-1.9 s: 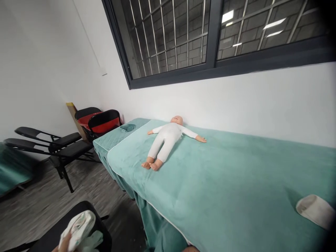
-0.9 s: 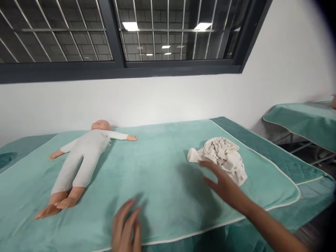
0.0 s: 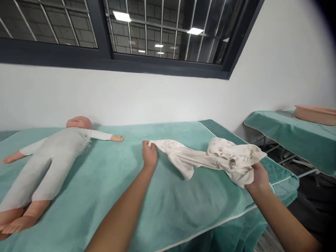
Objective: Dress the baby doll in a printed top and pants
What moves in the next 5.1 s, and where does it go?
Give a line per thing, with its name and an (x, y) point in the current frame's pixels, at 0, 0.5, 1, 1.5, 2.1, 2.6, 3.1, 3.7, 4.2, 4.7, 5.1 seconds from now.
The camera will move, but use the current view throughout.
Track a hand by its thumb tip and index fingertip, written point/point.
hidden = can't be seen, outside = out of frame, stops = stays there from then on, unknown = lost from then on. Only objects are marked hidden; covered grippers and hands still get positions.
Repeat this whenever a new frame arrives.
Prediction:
printed baby top: (186, 157) (156, 164) (150, 167) (145, 146) (138, 159) (140, 174) (142, 165) (145, 160) (144, 160) (143, 161) (146, 159)
printed baby pants: (239, 160) (230, 162) (221, 164) stops
left hand: (152, 144)/(151, 144) (106, 160)/(103, 153) (140, 156)/(141, 152) (125, 121)/(131, 116) (91, 140)/(89, 143) (127, 168)/(131, 162) (131, 148)/(127, 144) (141, 150)/(139, 146) (145, 155)/(145, 155) (150, 184)/(148, 180) (134, 179)/(139, 175)

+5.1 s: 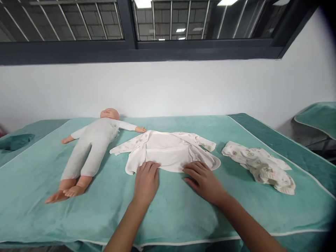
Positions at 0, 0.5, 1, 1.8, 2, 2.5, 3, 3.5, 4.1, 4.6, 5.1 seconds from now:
baby doll: (98, 133) (98, 133) (98, 133) (98, 133) (98, 133) (98, 133) (98, 133) (98, 133) (98, 133) (98, 133) (105, 133)
printed baby top: (168, 150) (169, 152) (167, 153) (168, 155) (165, 155) (167, 155) (169, 153) (169, 153) (162, 161) stops
left hand: (157, 169)/(161, 166) (158, 172)/(161, 171) (136, 162)/(138, 159) (116, 153)/(116, 146) (125, 158)/(129, 153) (137, 162)/(139, 169) (133, 158)/(136, 160) (133, 157)/(135, 162) (115, 164)/(115, 171) (86, 142)/(92, 142) (91, 134)/(100, 135)
right hand: (189, 175)/(184, 170) (192, 173)/(188, 177) (190, 169)/(185, 167) (188, 169)/(184, 167) (193, 165)/(190, 162) (212, 140)/(215, 142) (224, 139)/(222, 136) (215, 142)/(213, 141) (195, 139)/(193, 137) (119, 121)/(125, 125) (114, 114)/(123, 118)

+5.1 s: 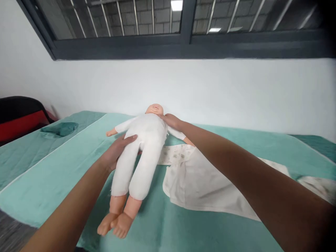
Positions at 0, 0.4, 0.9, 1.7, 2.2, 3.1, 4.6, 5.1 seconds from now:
baby doll: (147, 134) (223, 136) (225, 166) (232, 174) (234, 175) (234, 173) (233, 176) (231, 175)
printed baby top: (205, 182) (205, 182) (205, 182) (180, 173) (184, 178) (186, 175) (200, 182) (212, 181)
left hand: (138, 135)/(142, 135) (251, 154)/(225, 139) (227, 175)/(214, 164) (210, 172)/(208, 162) (178, 152)/(178, 151) (183, 155)/(182, 156) (226, 154)/(222, 156) (253, 161)/(250, 162)
right hand: (157, 114)/(161, 118) (235, 100)/(225, 113) (227, 131)/(224, 133) (193, 149)/(190, 144) (192, 153)/(196, 149) (204, 142)/(200, 140) unknown

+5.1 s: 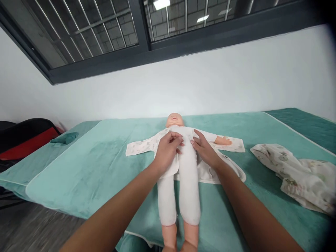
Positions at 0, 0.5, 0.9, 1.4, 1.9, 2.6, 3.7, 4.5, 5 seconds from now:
baby doll: (180, 153) (178, 153) (173, 152) (169, 154) (172, 149) (173, 159) (173, 159) (166, 155) (167, 150)
printed baby top: (169, 160) (202, 166) (202, 164) (203, 164) (203, 157) hidden (177, 152) (168, 146) (169, 142)
left hand: (182, 138)/(183, 139) (209, 132)/(209, 126) (196, 130)/(200, 125) (187, 135)/(192, 134) (196, 134)/(196, 126) unknown
right hand: (192, 140)/(193, 130) (189, 143)/(189, 135) (201, 141)/(203, 140) (209, 138)/(214, 136) (205, 135)/(206, 128) (200, 155)/(188, 145) (194, 142)/(199, 151) (180, 135)/(173, 136) (182, 135)/(178, 131)

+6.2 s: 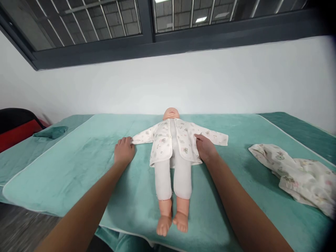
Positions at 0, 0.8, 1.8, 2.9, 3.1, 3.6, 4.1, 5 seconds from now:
printed baby top: (173, 141) (173, 142) (165, 154) stops
printed baby pants: (298, 175) (298, 175) (298, 175) (147, 168) (133, 183) hidden (154, 215) (154, 155)
left hand: (131, 144)/(132, 139) (131, 144)/(131, 140) (131, 144)/(131, 139) (147, 138)/(136, 106) (126, 116)/(125, 103) (70, 72)/(60, 60) unknown
right hand: (194, 136)/(190, 132) (193, 136)/(191, 133) (247, 173)/(248, 156) (142, 121)/(143, 87) (127, 110)/(120, 98) unknown

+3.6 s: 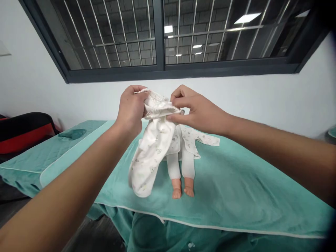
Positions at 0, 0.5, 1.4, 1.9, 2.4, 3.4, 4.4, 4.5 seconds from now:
printed baby pants: (153, 140) (183, 150) (181, 130) (184, 149) (181, 159) (182, 197) (181, 174) (181, 170)
left hand: (149, 96)/(146, 91) (190, 120)/(187, 129) (171, 91)/(169, 94) (187, 124)/(188, 125) (186, 142)/(191, 131) (191, 181)/(190, 183) (188, 156)/(190, 156) (187, 150)/(188, 150)
right hand: (168, 119)/(176, 119) (180, 100)/(190, 110) (187, 90)/(189, 108) (189, 105)/(181, 118) (194, 107)/(180, 117) (196, 183)/(190, 178) (200, 159)/(198, 157) (199, 155)/(197, 153)

